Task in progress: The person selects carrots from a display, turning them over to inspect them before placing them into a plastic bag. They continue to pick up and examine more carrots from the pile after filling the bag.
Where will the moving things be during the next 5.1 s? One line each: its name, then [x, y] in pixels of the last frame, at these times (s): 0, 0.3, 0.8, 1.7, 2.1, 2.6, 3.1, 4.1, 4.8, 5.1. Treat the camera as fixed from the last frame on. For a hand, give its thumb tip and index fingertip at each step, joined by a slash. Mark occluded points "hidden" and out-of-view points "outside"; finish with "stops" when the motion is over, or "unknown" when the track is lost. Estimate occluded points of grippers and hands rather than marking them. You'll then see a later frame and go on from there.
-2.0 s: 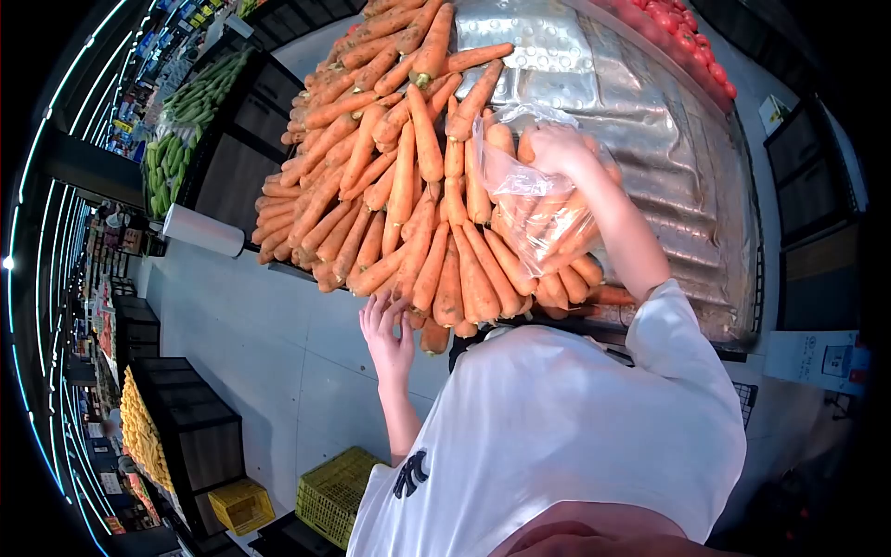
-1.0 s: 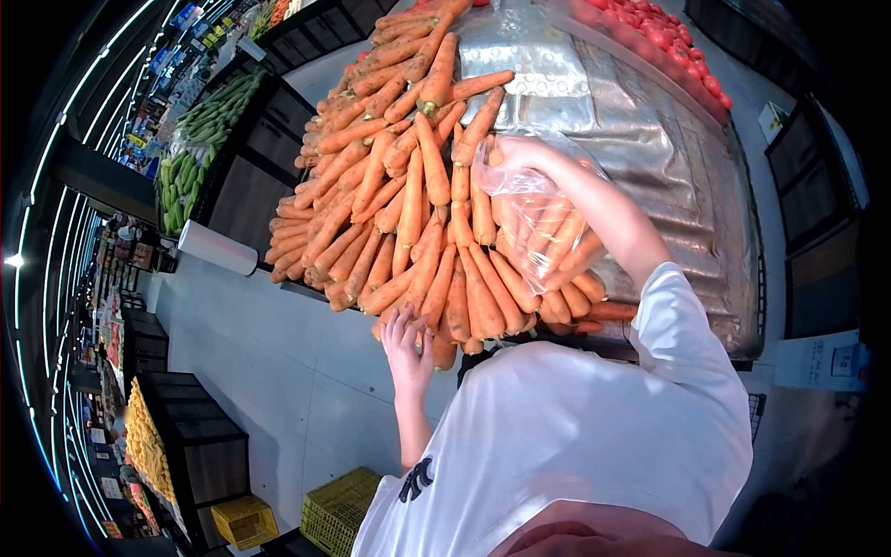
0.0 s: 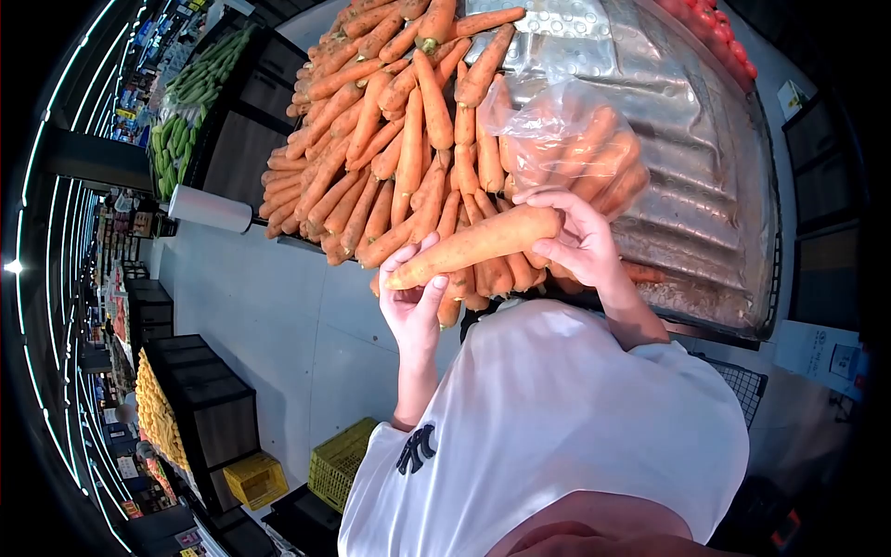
clear plastic bag of carrots: [571, 150] [571, 150] [571, 150] [571, 150] [571, 150] [563, 173] [565, 172] [562, 179] stops
orange carrot: [476, 244] [470, 255] [455, 266] [391, 219] stops
orange carrot: hidden hidden hidden hidden hidden [550, 111] [550, 114] [548, 114] [541, 111] [564, 86]
left hand: [442, 274]/[406, 243] [434, 275]/[405, 251] [483, 283]/[443, 244] [391, 243]/[377, 231] [401, 265]/[376, 248] [414, 278]/[378, 257] stops
right hand: [534, 251]/[530, 199] [528, 263]/[510, 220] [520, 231]/[528, 279] [505, 274]/[508, 277] [551, 116]/[550, 108] [575, 127]/[563, 97] [546, 128]/[579, 102] [558, 123]/[570, 107] [542, 121]/[539, 97] [574, 82]/[585, 54]

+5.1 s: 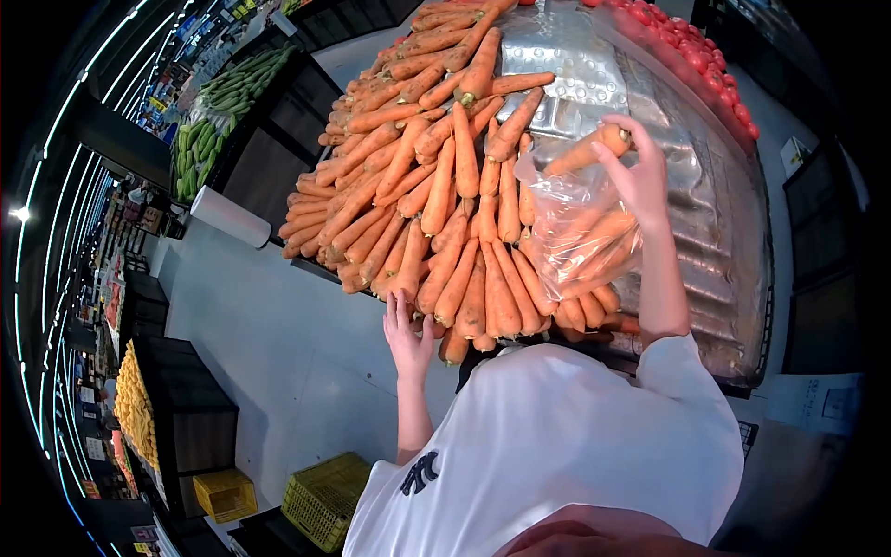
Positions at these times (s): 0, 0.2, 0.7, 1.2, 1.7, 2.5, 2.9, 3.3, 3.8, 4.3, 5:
clear plastic bag of carrots: [582, 230] [591, 214] [591, 214] [591, 214] [591, 214] [591, 214] [591, 214] [591, 214] [578, 240] [574, 235] [608, 220]
orange carrot: [586, 150] [583, 144] [498, 276] [488, 287] [486, 294] [371, 235] [397, 238] [394, 246] stops
orange carrot: hidden hidden hidden hidden hidden hidden hidden hidden [556, 192] [556, 183] [536, 247]
left hand: [429, 318]/[400, 291] [432, 306]/[400, 282] [445, 303]/[430, 285] [441, 316]/[423, 297] [455, 318]/[431, 300] [398, 255]/[374, 243] [400, 256]/[383, 244] [413, 280]/[393, 265] [426, 306]/[411, 291] [433, 312]/[420, 297] [471, 298]/[443, 250]
right hand: [594, 147]/[605, 123] [624, 183]/[653, 157] [553, 263]/[550, 236] [546, 275]/[536, 249] [540, 254]/[541, 270] [517, 301]/[510, 285] [545, 273]/[542, 268] [564, 177]/[568, 154] [555, 182]/[567, 171] [547, 170]/[564, 154] [590, 273]/[605, 220]

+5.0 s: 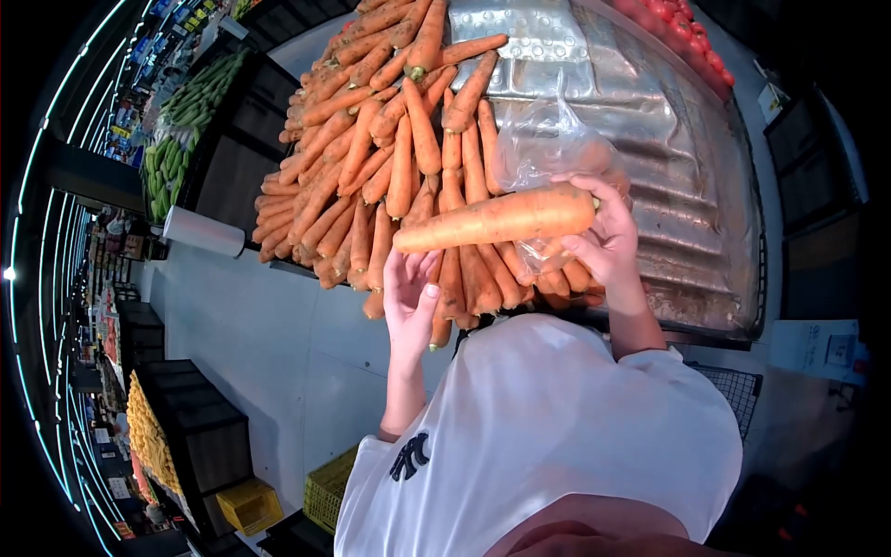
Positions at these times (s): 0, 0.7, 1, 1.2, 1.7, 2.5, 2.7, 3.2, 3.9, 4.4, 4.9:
clear plastic bag of carrots: [560, 170] [560, 170] [560, 170] [560, 170] [560, 170] [560, 170] [570, 206] [571, 200] [564, 204] [574, 187] [574, 187]
orange carrot: [498, 220] [467, 265] [461, 271] [432, 268] [319, 213] [338, 232] stops
thick orange carrot: hidden hidden hidden hidden hidden hidden hidden [580, 146] [581, 148] [519, 209] [472, 260]
left hand: [437, 283]/[402, 236] [434, 282]/[403, 259] [415, 276]/[396, 253] [455, 277]/[452, 264] [328, 243]/[304, 234] [374, 274]/[373, 265] [415, 280]/[415, 274] [432, 290]/[434, 283] [432, 289]/[434, 282] [437, 284]/[414, 249] [428, 284]/[398, 257]
right hand: [560, 242]/[570, 182] [532, 230]/[519, 242] [522, 258]/[514, 265] [485, 285]/[473, 256] [494, 291]/[485, 285] [548, 135]/[547, 130] [532, 150]/[529, 151] [576, 158]/[581, 139] [589, 165]/[572, 133] [570, 243]/[610, 183] [521, 268]/[510, 216]

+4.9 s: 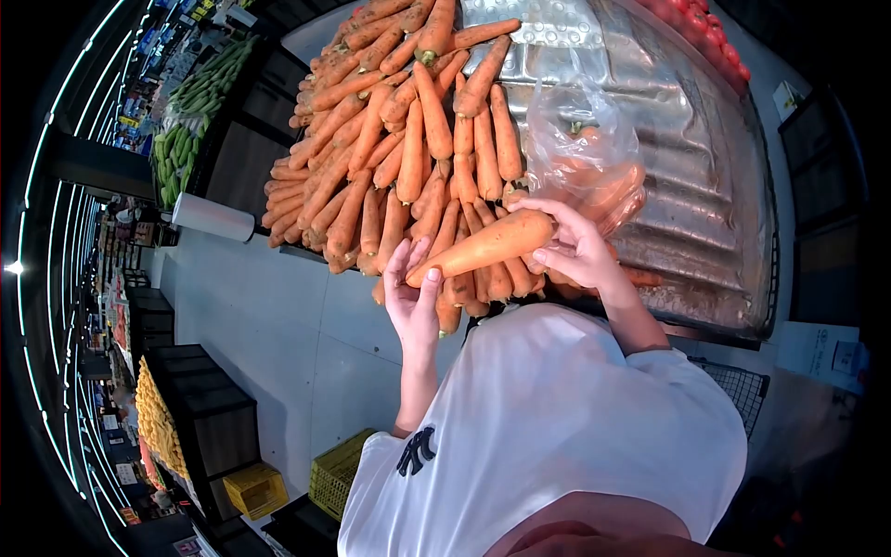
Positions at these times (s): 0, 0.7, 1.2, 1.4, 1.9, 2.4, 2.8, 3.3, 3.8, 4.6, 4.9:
clear plastic bag of carrots: [585, 164] [585, 164] [585, 164] [585, 164] [585, 164] [585, 164] [578, 194] [581, 191] [582, 191] [601, 168] [601, 168]
thick orange carrot: [483, 246] [485, 267] [452, 253] [440, 251] [361, 206] [367, 212] stops
long orange carrot: hidden hidden hidden hidden hidden hidden [581, 142] [589, 138] [584, 133] [497, 222] [474, 241]
left hand: [437, 270]/[407, 242] [446, 279]/[413, 245] [459, 269]/[414, 244] [446, 270]/[427, 240] [377, 234]/[362, 207] [392, 263]/[377, 246] [427, 287]/[428, 278] [435, 285]/[436, 276] [437, 284]/[439, 275] [446, 258]/[410, 221] [425, 263]/[397, 242]
right hand: [533, 255]/[522, 202] [545, 224]/[541, 272] [493, 273]/[478, 244] [487, 306]/[464, 276] [499, 291]/[489, 283] [593, 133]/[585, 127] [574, 149]/[571, 138] [586, 143]/[591, 134] [581, 141]/[577, 120] [558, 212]/[569, 159] [541, 248]/[532, 195]

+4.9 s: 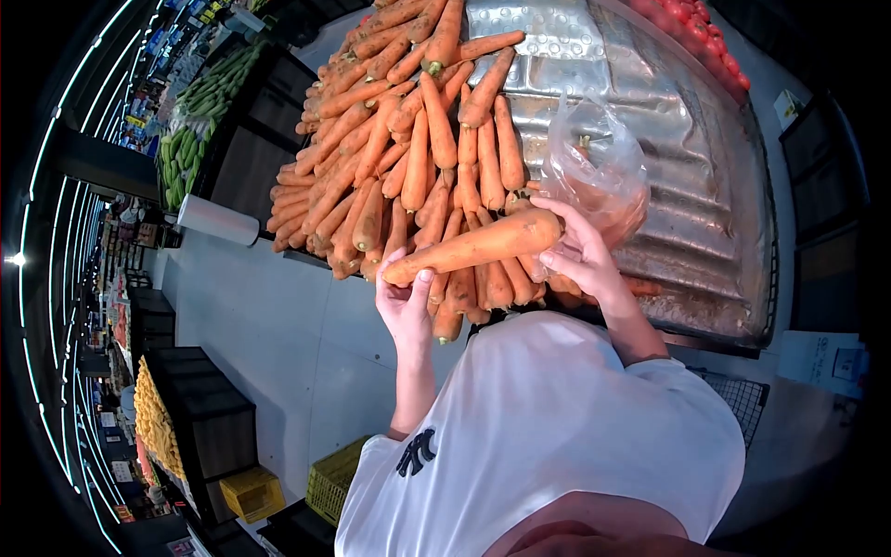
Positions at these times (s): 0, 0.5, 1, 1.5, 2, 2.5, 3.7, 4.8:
clear plastic bag of carrots: [596, 174] [596, 174] [596, 174] [596, 174] [596, 174] [586, 205] [606, 193] [606, 193]
long orange carrot: [476, 246] [462, 251] [431, 248] [368, 191] stops
brownish orange carrot: hidden hidden hidden hidden hidden [595, 163] [637, 134] [496, 269]
left hand: [428, 269]/[401, 248] [432, 264]/[402, 238] [439, 261]/[440, 244] [351, 218]/[335, 209] [335, 235]/[326, 230] [425, 285]/[434, 281] [458, 290]/[463, 285] [424, 271]/[407, 243]
right hand: [541, 255]/[533, 204] [541, 231]/[532, 257] [500, 293]/[497, 287] [507, 284]/[506, 284] [520, 269]/[520, 268] [590, 162]/[586, 155] [654, 172]/[679, 152] [540, 243]/[526, 248]

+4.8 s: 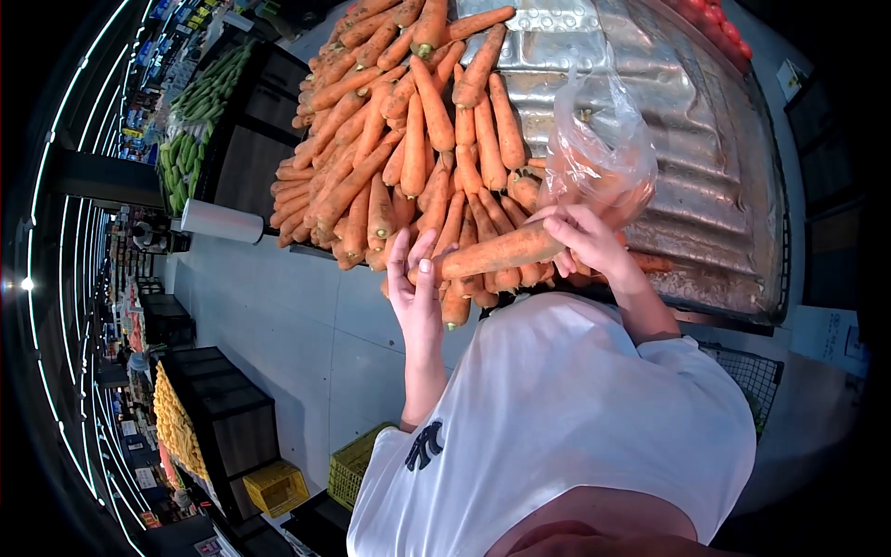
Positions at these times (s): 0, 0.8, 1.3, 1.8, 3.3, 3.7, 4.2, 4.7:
clear plastic bag of carrots: [601, 160] [601, 160] [601, 160] [601, 160] [588, 182] [585, 182] [581, 187] [596, 175]
brownish orange carrot: [498, 252] [398, 197] [368, 179] stops
orange carrot with green stem: [586, 130] [586, 130] [586, 130] [586, 130] [581, 125] [575, 118] [580, 130] [659, 74]
left hand: [422, 259]/[405, 231] [418, 236]/[384, 207] [371, 221]/[362, 209] [426, 271]/[426, 262] [449, 283]/[451, 274] [451, 285]/[450, 276] [451, 287]/[450, 279] [448, 276]/[450, 268]
right hand: [542, 223]/[528, 229] [508, 275]/[498, 267] [533, 255]/[524, 248] [595, 98]/[595, 95] [574, 104]/[573, 114] [561, 118]/[557, 105] [572, 132]/[573, 106] [702, 116]/[742, 99]

